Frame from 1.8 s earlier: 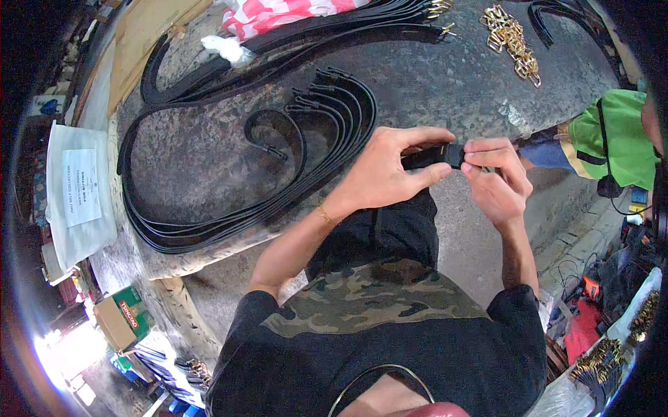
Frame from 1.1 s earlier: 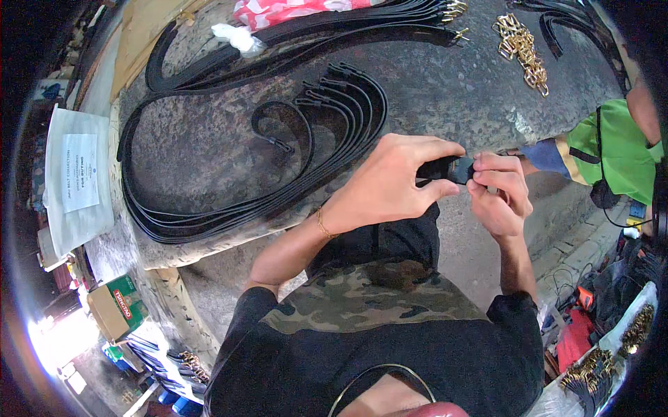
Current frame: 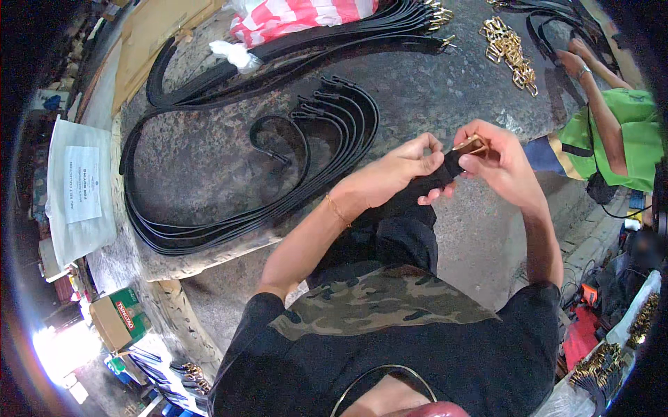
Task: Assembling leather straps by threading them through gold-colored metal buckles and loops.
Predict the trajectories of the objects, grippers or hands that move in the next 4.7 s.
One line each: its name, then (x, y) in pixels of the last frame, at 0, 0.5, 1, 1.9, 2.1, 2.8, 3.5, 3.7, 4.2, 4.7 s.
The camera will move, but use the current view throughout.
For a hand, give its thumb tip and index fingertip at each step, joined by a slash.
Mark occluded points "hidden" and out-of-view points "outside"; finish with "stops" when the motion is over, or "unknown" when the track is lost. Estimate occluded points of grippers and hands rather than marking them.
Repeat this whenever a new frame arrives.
black leather strap: (417, 190) (415, 177) (413, 172) (245, 72) (243, 114) (297, 130) (306, 118) (296, 118) (286, 103) (289, 100)
gold metal buckle: (472, 146) (459, 129) (565, 61) (459, 47) (479, 62) (454, 43) (456, 44) (439, 35) (448, 38) (459, 54)
left hand: (445, 148)/(448, 162) (438, 144)/(436, 143) (320, 272)/(310, 263) (107, 169)/(98, 180) (109, 168)/(109, 168) (135, 143)/(125, 146) (141, 106)/(133, 113) (135, 111)/(132, 125) (274, 106)/(269, 76) (287, 96)/(274, 74)
right hand: (462, 162)/(458, 147) (448, 146)/(447, 139) (549, 68)/(551, 56) (473, 63)/(467, 53) (485, 72)/(479, 66) (463, 55)/(465, 41) (460, 60)/(451, 41) (455, 51)/(433, 21) (462, 54)/(441, 33) (455, 76)/(452, 32)

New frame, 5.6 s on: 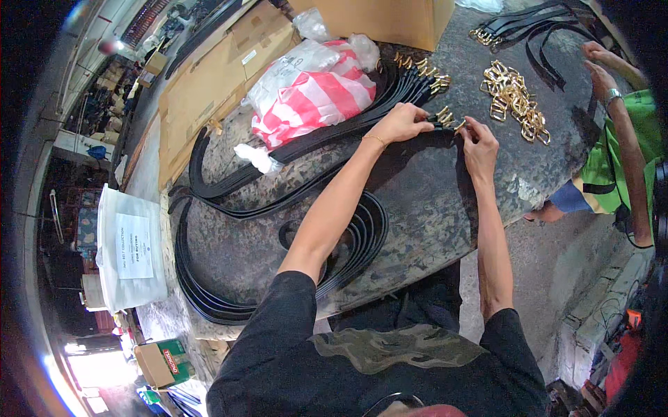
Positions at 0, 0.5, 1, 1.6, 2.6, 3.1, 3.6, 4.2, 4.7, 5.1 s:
black leather strap: (318, 185) (307, 194) (289, 202) (289, 202) hidden hidden hidden hidden hidden hidden
gold metal buckle: (459, 125) (461, 129) (446, 136) (446, 136) hidden hidden hidden hidden hidden hidden
black leather strap: hidden hidden (298, 311) (315, 296) (286, 283) (293, 286) (295, 300) (301, 303) (319, 299) (353, 301)
left hand: (431, 131)/(427, 122) (440, 135)/(423, 113) (284, 295)/(283, 301) (285, 282)/(283, 279) (429, 267)/(425, 235) (435, 271)/(430, 243) (424, 272)/(416, 254) (416, 267)/(408, 254) (410, 261)/(407, 283) (409, 256)/(406, 285)
right hand: (463, 130)/(468, 120) (472, 129)/(475, 114) (378, 174)/(341, 165) (423, 211)/(427, 188) (447, 252)/(443, 236) (459, 251)/(455, 234) (455, 241)/(450, 238) (463, 241)/(456, 230) (457, 232)/(447, 230) (445, 255)/(440, 233)

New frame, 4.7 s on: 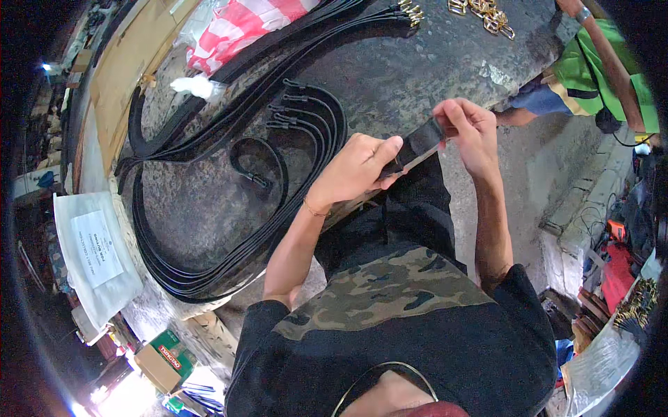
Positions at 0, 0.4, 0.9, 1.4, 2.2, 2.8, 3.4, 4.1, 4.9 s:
black leather strap: (297, 214) (339, 205) (343, 206) (343, 209) (302, 219) (343, 214) (401, 172) (418, 155) (413, 189)
left hand: (398, 141)/(397, 173) (397, 134)/(398, 173) (405, 129)/(400, 157) (410, 136)/(400, 159) (407, 148)/(393, 151) (401, 141)/(393, 165) (415, 168)/(402, 187) (415, 169)/(399, 191) (417, 178)/(396, 202)
right hand: (444, 106)/(430, 106) (435, 132)/(423, 110) (434, 144)/(428, 139) (437, 142)/(440, 139) (447, 137)/(447, 142) (442, 148)/(441, 127) (428, 164)/(432, 154) (437, 171)/(433, 160) (447, 174)/(443, 153)

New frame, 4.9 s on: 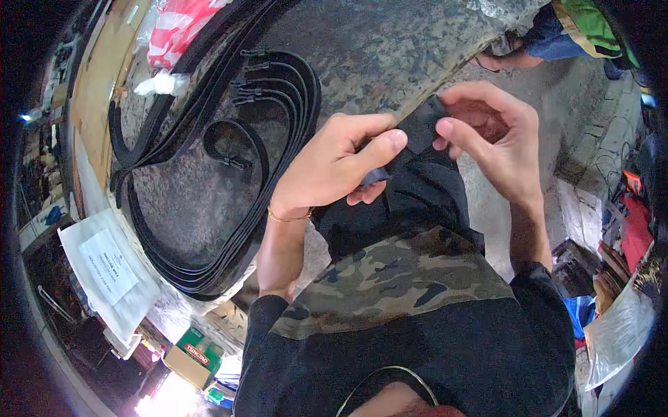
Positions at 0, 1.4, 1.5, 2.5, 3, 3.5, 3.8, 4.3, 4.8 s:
black leather strap: (402, 146) (249, 180) (246, 181) (234, 180) (227, 184) (219, 184) (217, 183) (214, 184) (235, 182)
left hand: (404, 133)/(383, 166) (386, 161)/(389, 123) (384, 163)/(386, 124) (402, 146)/(382, 119) (371, 122)/(373, 120) (401, 100)/(398, 95) (399, 103)/(392, 99) (387, 91)/(388, 90) (383, 66)/(368, 46)
right hand: (443, 123)/(436, 97) (460, 136)/(469, 145) (453, 141)/(460, 145) (437, 137)/(441, 98) (445, 104)/(426, 96) (428, 93)/(415, 87) (437, 97)/(423, 80) (486, 39)/(483, 50) outside

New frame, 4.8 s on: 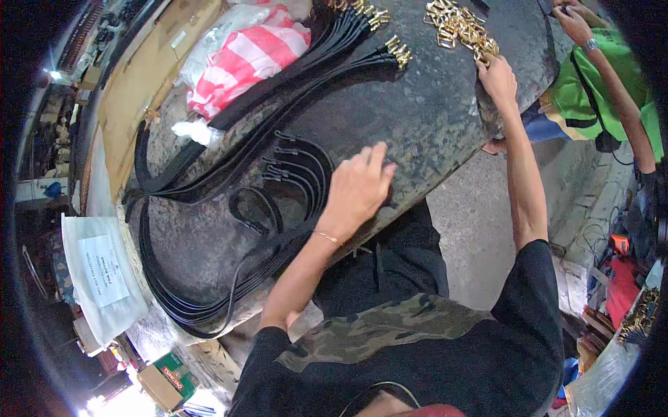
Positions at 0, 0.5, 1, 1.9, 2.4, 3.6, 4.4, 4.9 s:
black leather strap: (261, 248) (260, 284) stops
gold metal buckle: (483, 55) (479, 75) (427, 128) (422, 143) (403, 160) (406, 166) (383, 199) (390, 204)
left hand: (391, 169)/(382, 149) (407, 168)/(387, 125) (407, 139)/(409, 136) (403, 144)/(411, 142) (390, 131)/(395, 139) (382, 135)/(378, 143) (340, 144)/(319, 132) (376, 181)/(368, 166)
right hand: (482, 63)/(486, 57) (485, 75)/(479, 78) (433, 128)/(426, 119) (427, 135)/(420, 122) (405, 154)/(396, 154) (400, 155)/(396, 157) (378, 183)/(374, 189) (380, 187)/(379, 193)

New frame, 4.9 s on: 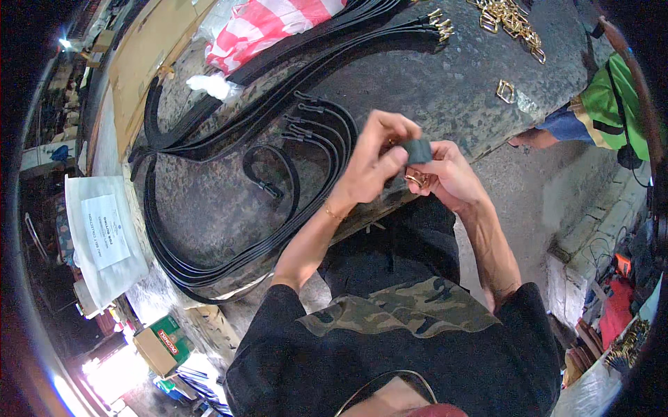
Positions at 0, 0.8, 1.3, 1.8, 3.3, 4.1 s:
black leather strap: (273, 261) (270, 267) (271, 264) (274, 266) (264, 261) (245, 280)
gold metal buckle: (417, 179) (424, 162) (445, 158) (450, 136) (416, 128) (425, 127)
left hand: (409, 153)/(402, 136) (429, 188)/(432, 156) (419, 149)/(428, 133) (421, 148)/(427, 126) (412, 133)/(424, 129) (421, 137)/(425, 143)
right hand: (409, 160)/(407, 166) (425, 165)/(423, 169) (458, 127)/(426, 137) (459, 123)/(448, 121) (426, 139)/(427, 128) (438, 119)/(434, 123)

